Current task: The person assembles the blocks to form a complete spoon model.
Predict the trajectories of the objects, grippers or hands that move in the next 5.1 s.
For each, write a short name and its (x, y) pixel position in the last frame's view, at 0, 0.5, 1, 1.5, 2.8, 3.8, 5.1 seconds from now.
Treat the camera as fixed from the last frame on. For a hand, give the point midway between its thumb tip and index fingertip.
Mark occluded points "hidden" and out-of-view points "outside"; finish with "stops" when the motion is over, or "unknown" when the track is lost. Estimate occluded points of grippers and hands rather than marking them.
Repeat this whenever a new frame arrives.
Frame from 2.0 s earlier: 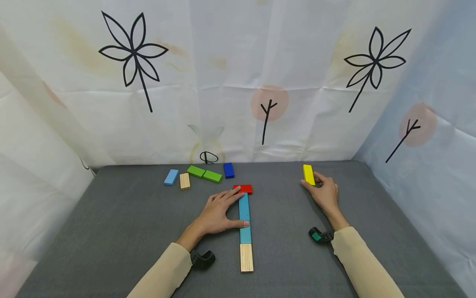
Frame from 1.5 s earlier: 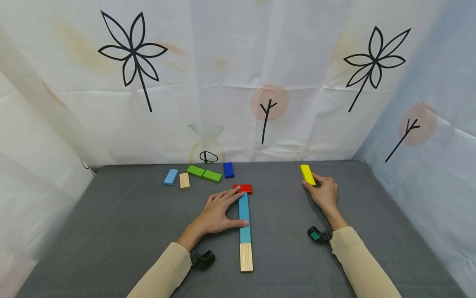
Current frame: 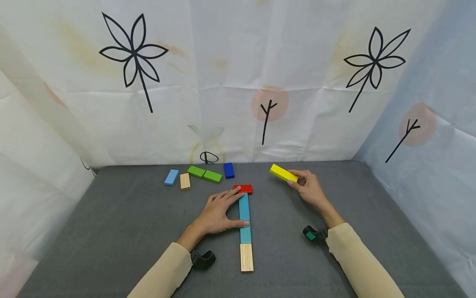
long yellow block: (283, 173) (257, 176) (243, 181) stops
left hand: (245, 208) (245, 207) (245, 207) (245, 207) (245, 207) (245, 208) (231, 188)
right hand: (288, 177) (261, 178) (246, 181) (246, 181) (246, 186) (244, 198) (244, 198)

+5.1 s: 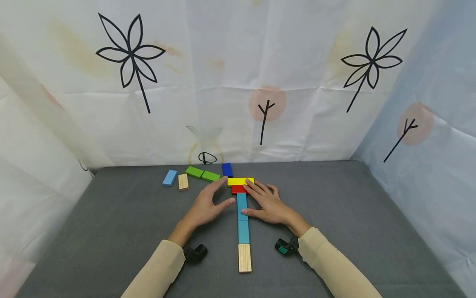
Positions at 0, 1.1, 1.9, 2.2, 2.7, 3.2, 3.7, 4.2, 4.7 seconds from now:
dark blue block: (227, 170) (228, 170) (230, 169) (244, 168) (251, 170) stops
left hand: (229, 189) (224, 168) (227, 167) (240, 166) (249, 169) (249, 170) (250, 170) (249, 169) (234, 165)

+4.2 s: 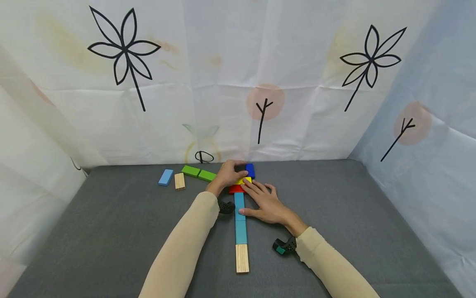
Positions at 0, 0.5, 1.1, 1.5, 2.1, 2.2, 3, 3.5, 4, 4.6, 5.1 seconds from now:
green block: (207, 175) (207, 175) (207, 175) (207, 175) (207, 175) (207, 176) (213, 171) (222, 170) stops
left hand: (246, 168) (231, 164) (201, 168) (205, 173) (206, 175) (206, 175) (211, 170) (219, 168) (222, 168) (216, 168) (194, 167)

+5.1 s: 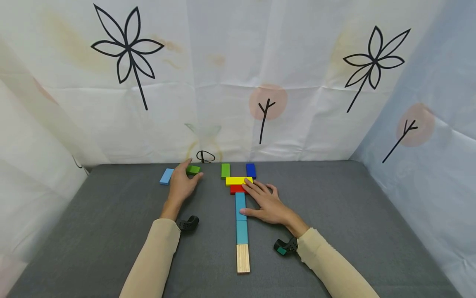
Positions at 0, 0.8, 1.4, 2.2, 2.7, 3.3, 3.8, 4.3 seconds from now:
green block: (193, 170) (192, 170) (193, 171) (209, 165) (236, 168) (238, 172) stops
left hand: (195, 166) (189, 169) (190, 171) (207, 166) (234, 168) (237, 172) (228, 165) (225, 168)

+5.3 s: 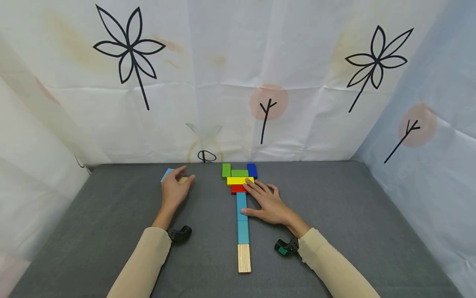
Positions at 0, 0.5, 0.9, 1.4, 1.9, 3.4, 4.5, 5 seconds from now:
small natural wood block: (183, 180) (186, 181) (185, 183) (188, 182) (197, 179) (240, 167) stops
left hand: (188, 171) (186, 175) (185, 179) (188, 181) (192, 181) (233, 165) (225, 170) (225, 171)

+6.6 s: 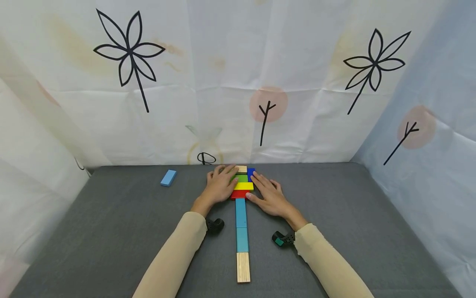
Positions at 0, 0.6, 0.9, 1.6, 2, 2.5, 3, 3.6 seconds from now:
small light blue block: (168, 178) (168, 178) (168, 178) (168, 178) (168, 178) (168, 177) (179, 170) (230, 162)
left hand: (236, 174) (238, 178) (238, 179) (201, 167) (167, 168) (166, 175) (179, 169) (230, 161)

